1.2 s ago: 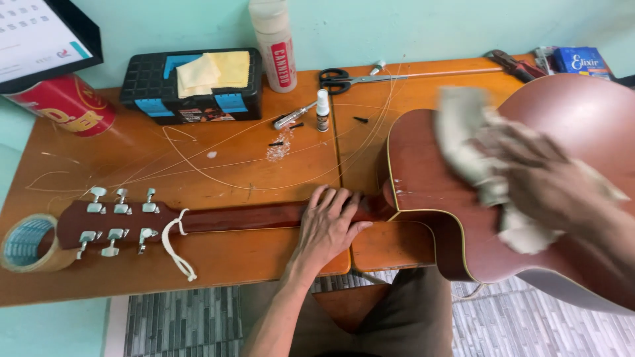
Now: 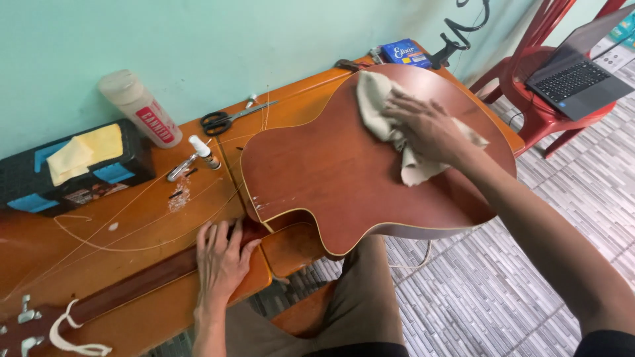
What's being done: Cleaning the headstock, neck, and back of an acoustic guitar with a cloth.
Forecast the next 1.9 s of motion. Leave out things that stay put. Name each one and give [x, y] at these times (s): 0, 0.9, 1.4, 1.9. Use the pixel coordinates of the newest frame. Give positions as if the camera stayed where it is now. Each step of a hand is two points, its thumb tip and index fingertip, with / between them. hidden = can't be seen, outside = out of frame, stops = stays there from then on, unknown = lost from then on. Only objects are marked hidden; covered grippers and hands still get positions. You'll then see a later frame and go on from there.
beige cleaning cloth: [410, 131] [429, 118] stops
small spray bottle with white cap: [204, 153] [204, 145] [209, 110] [295, 184]
left hand: [258, 239]/[241, 220] [249, 238]/[233, 225] [254, 238]/[235, 222] [215, 233]/[213, 208]
right hand: [401, 127]/[382, 113] [203, 162]/[184, 125] [188, 112]/[197, 112] [284, 190]/[284, 183]

